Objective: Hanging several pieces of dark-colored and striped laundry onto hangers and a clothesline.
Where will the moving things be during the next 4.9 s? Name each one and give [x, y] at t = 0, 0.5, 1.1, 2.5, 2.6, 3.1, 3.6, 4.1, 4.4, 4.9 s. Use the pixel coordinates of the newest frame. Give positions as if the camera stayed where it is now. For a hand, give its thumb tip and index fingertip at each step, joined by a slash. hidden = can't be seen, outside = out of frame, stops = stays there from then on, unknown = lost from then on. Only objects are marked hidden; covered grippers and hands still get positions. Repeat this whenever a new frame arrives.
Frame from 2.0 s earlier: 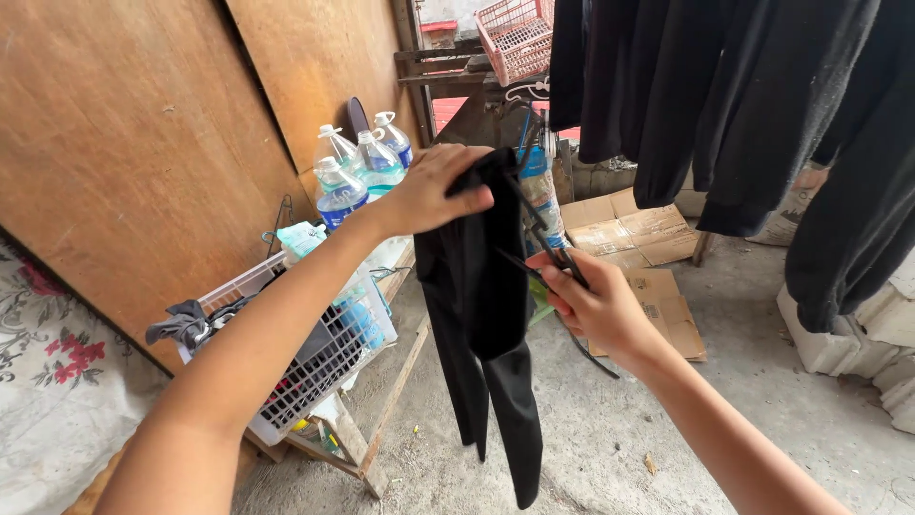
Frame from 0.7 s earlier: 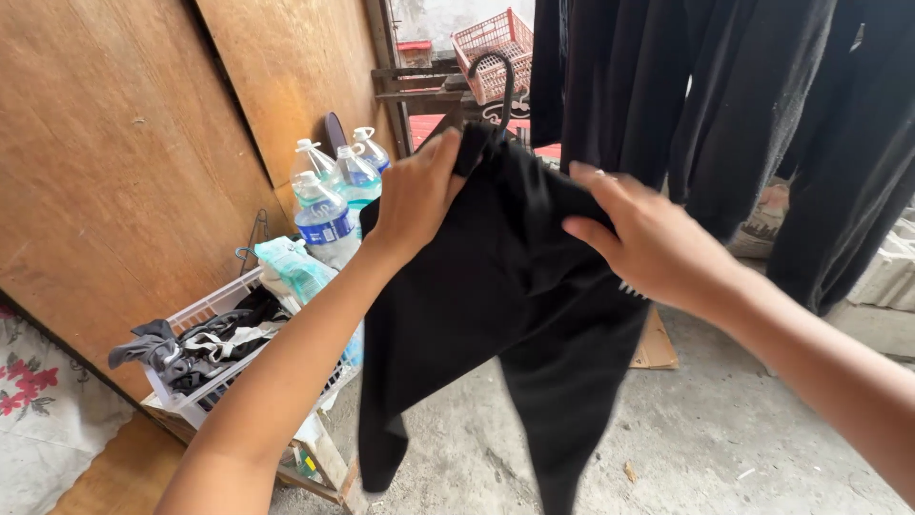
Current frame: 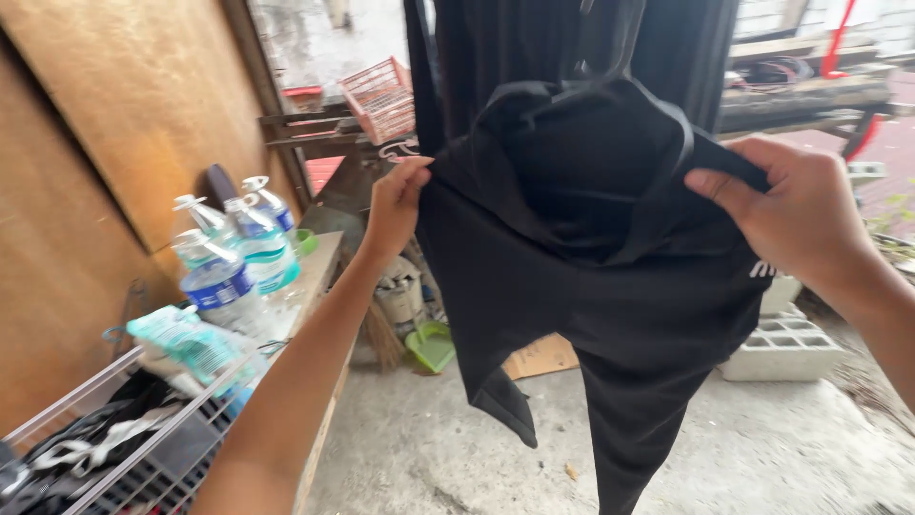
black leggings with white logo: [593, 279] [772, 252] outside outside [604, 142] stops
black plastic hanger: [600, 107] [754, 32] outside outside outside hidden hidden hidden hidden hidden
black shorts with white pockets: [93, 441] [93, 441] [93, 441] [93, 441] [93, 441] [93, 441] [93, 441] [93, 441] [113, 403] [41, 357]
left hand: [428, 168]/[432, 156] [627, 99]/[631, 101] outside outside outside [515, 142]/[515, 110] [91, 349]/[90, 352] [120, 455]/[99, 427] [146, 460]/[131, 450] [143, 454]/[110, 440]
right hand: [695, 182]/[704, 165] outside outside outside outside [454, 77]/[441, 65] [135, 253]/[117, 241] [104, 406]/[108, 413] [182, 431]/[145, 421] [140, 322]/[136, 327]

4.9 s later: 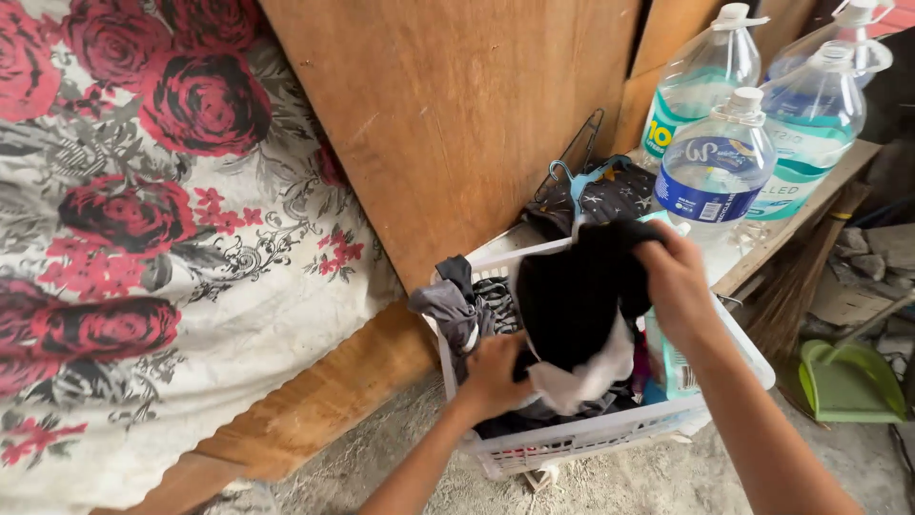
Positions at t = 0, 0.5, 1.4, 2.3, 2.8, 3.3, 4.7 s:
black shorts with white pockets: [579, 315] [569, 351] [590, 387] hidden hidden hidden hidden
left hand: [544, 373]/[524, 325] [472, 265]/[487, 259] [507, 242]/[521, 233] unknown
right hand: [637, 244]/[626, 244] [705, 299]/[709, 292] [790, 384]/[780, 323] unknown

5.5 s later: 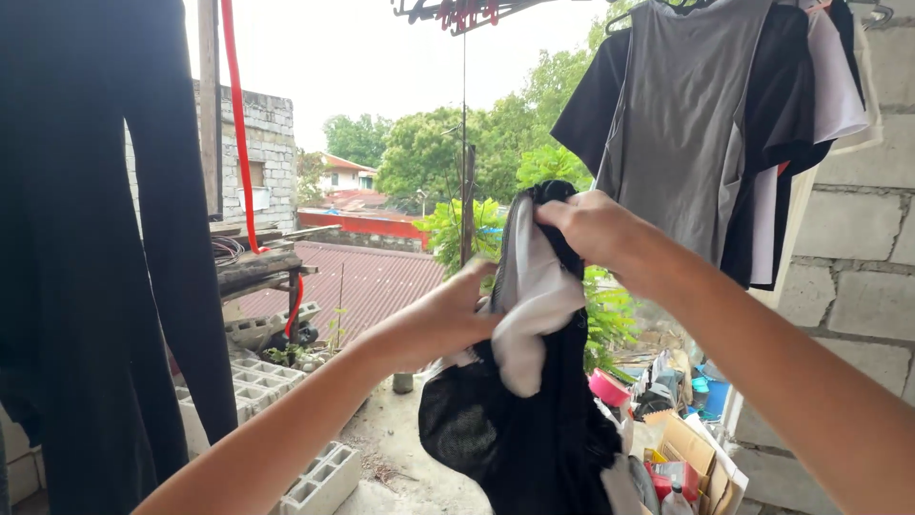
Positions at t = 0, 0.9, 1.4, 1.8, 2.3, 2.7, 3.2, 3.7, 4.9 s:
black shorts with white pockets: [529, 365] [511, 256] [457, 171] [381, 87] outside outside outside outside outside
left hand: [508, 303]/[503, 255] [519, 193]/[506, 138] [398, 237]/[394, 225] [310, 131]/[307, 105] outside outside outside outside [54, 136]/[41, 111]
right hand: [538, 210]/[535, 240] [461, 265]/[465, 229] [429, 206]/[431, 165] [385, 104]/[388, 55] outside outside outside outside [82, 88]/[77, 40]

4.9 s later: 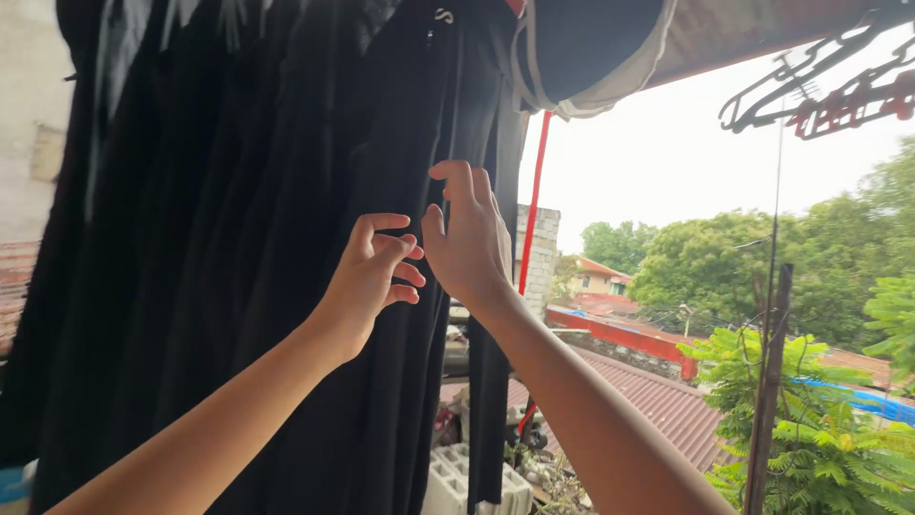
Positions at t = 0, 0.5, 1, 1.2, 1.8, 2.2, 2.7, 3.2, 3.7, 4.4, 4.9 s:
left hand: [406, 244]/[405, 225] outside unknown
right hand: [432, 208]/[439, 174] outside unknown

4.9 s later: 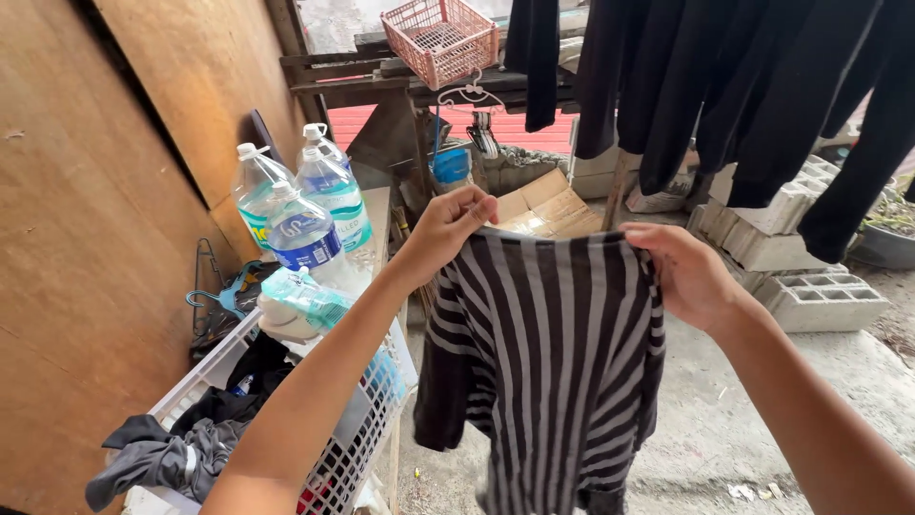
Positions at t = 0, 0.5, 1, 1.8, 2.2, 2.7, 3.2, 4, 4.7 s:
black and gray striped shirt: [550, 358] [537, 420] [500, 391] [692, 338] [871, 320] outside outside outside outside
left hand: [492, 202]/[493, 223] [583, 291]/[580, 281] [502, 271]/[496, 250] [679, 249]/[702, 208] [809, 177]/[824, 165] outside outside unknown
right hand: [633, 234]/[617, 249] [584, 173]/[591, 197] [522, 276]/[533, 258] [790, 222]/[745, 208] outside outside outside unknown

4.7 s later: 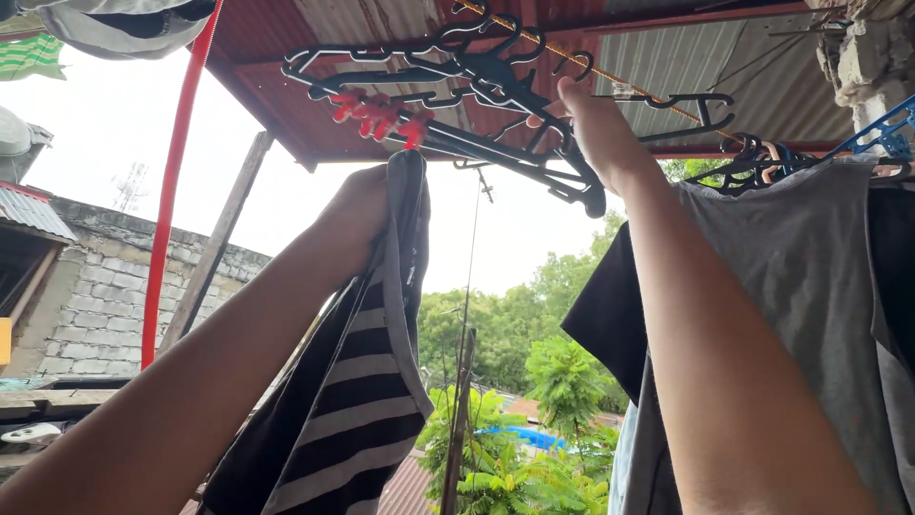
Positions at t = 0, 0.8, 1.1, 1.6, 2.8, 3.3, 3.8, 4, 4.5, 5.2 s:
black and gray striped shirt: [350, 379] [401, 372] [430, 383] [490, 391] [467, 364] [428, 453] outside outside outside outside
thin black notched hanger: [615, 117] [605, 118] [607, 113] [608, 117] [582, 92] [591, 350] outside outside outside outside
left hand: [415, 171]/[425, 189] [425, 194]/[437, 205] [466, 209]/[476, 226] [503, 206]/[507, 213] [487, 201]/[491, 213] [449, 284]/[446, 280] [315, 407]/[338, 411] outside/[309, 512] [63, 505]/[101, 476] outside
right hand: [559, 87]/[546, 109] [578, 124]/[605, 126] [572, 135]/[568, 146] [570, 116]/[574, 125] [641, 65]/[622, 74] [592, 358]/[574, 353] outside outside outside outside

